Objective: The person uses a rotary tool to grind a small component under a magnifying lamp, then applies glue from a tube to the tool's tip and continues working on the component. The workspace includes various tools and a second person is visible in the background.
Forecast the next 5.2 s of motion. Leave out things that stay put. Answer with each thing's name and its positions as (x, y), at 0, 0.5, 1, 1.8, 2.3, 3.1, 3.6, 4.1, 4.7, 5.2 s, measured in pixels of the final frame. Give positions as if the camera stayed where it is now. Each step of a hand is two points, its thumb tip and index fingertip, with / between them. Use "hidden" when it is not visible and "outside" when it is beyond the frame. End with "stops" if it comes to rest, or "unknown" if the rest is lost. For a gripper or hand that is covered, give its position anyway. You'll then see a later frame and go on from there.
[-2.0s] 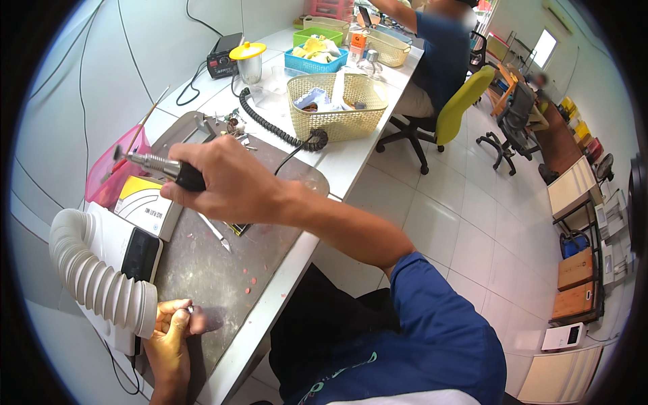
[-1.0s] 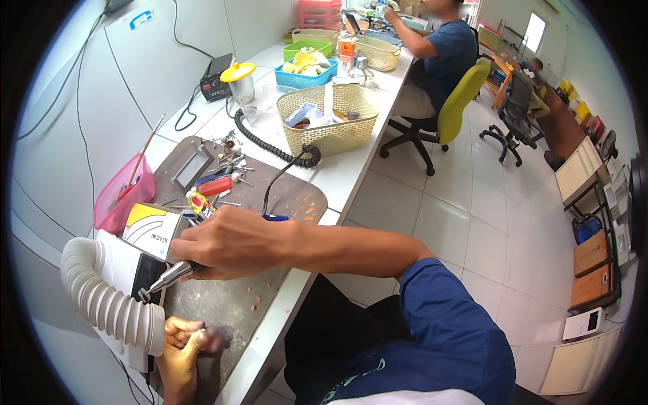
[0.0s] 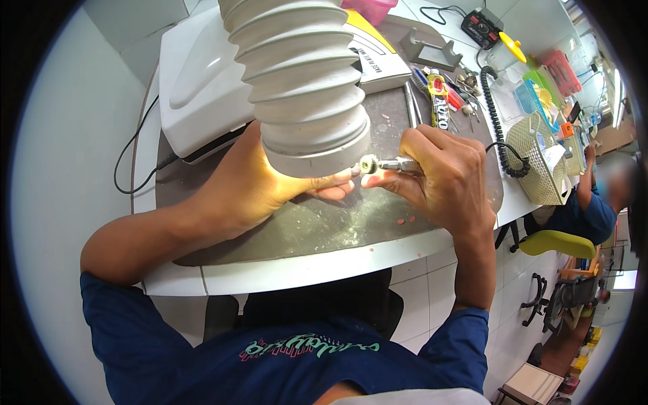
left hand: (344, 172)/(339, 153) (346, 188)/(341, 159) (341, 169)/(341, 132) (342, 179)/(343, 159) (340, 174)/(344, 167) (337, 173)/(342, 158) (336, 172)/(341, 163) (335, 174)/(342, 164) (335, 175)/(342, 161) (335, 170)/(341, 152)
right hand: (367, 182)/(414, 162) (359, 175)/(413, 161) (360, 179)/(419, 163) (349, 196)/(411, 165) (350, 195)/(410, 164) (351, 191)/(415, 164) stops

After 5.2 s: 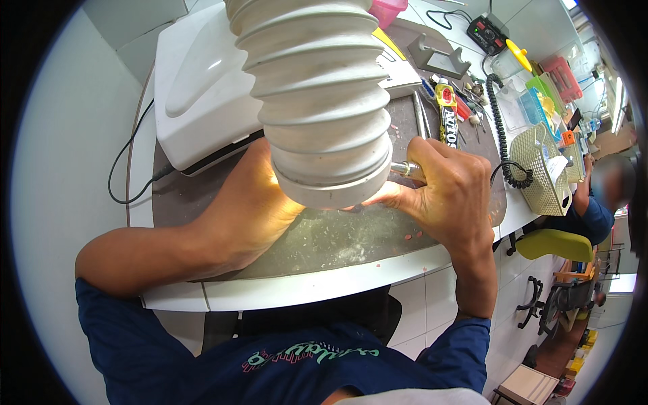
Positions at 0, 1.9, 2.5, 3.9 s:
left hand: (344, 186)/(349, 166) (346, 188)/(355, 157) stops
right hand: (359, 205)/(424, 178) (361, 201)/(419, 175) (357, 206)/(419, 181) (378, 183)/(423, 173)

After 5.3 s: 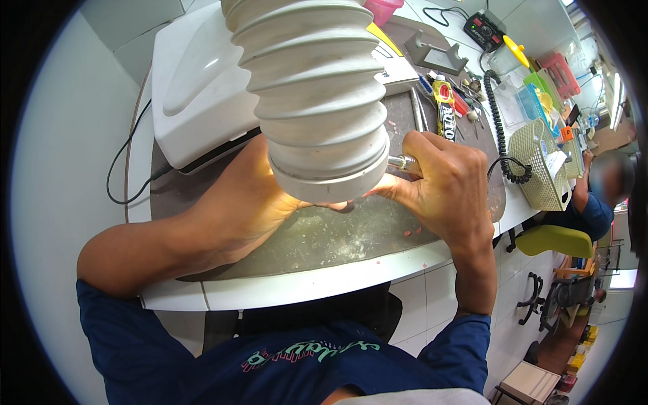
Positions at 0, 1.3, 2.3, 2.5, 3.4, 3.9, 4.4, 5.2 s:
rotary tool handpiece: (411, 164) (414, 163) (407, 168) (407, 173) (409, 165) (411, 162) (412, 163) (424, 162)
left hand: (351, 199)/(354, 162) (344, 194)/(353, 155) (348, 183)/(349, 174) (349, 183)/(351, 172) (348, 184)/(351, 167) (343, 178)/(353, 163) (341, 169)/(353, 160) (343, 191)/(353, 164)
right hand: (361, 197)/(417, 167) (359, 190)/(417, 168) (356, 197)/(415, 170) (356, 197)/(414, 172) (359, 194)/(415, 168) (360, 191)/(419, 167) (359, 190)/(416, 168) (373, 181)/(423, 160)

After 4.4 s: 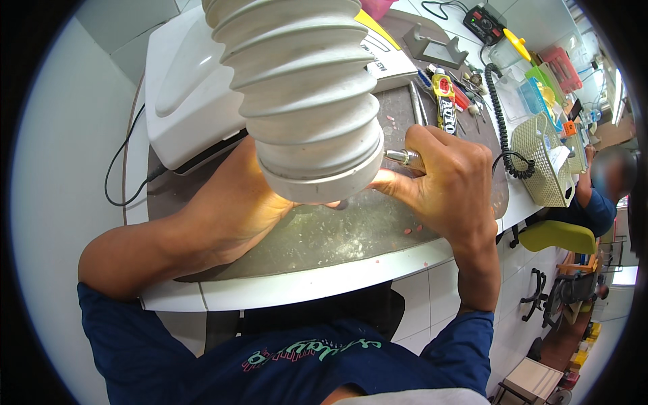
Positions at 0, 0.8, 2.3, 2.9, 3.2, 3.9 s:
rotary tool handpiece: (412, 159) (425, 157) (409, 214) (422, 172) (415, 167) (407, 167)
left hand: (338, 166)/(351, 157) (340, 189)/(350, 161) (341, 186)/(344, 182) (344, 183)/(349, 155) (332, 173)/(341, 141) (336, 176)/(347, 145)
right hand: (358, 187)/(417, 164) (373, 178)/(424, 156) (376, 185)/(391, 169) (359, 202)/(428, 172) (354, 197)/(425, 174) (351, 210)/(418, 175)

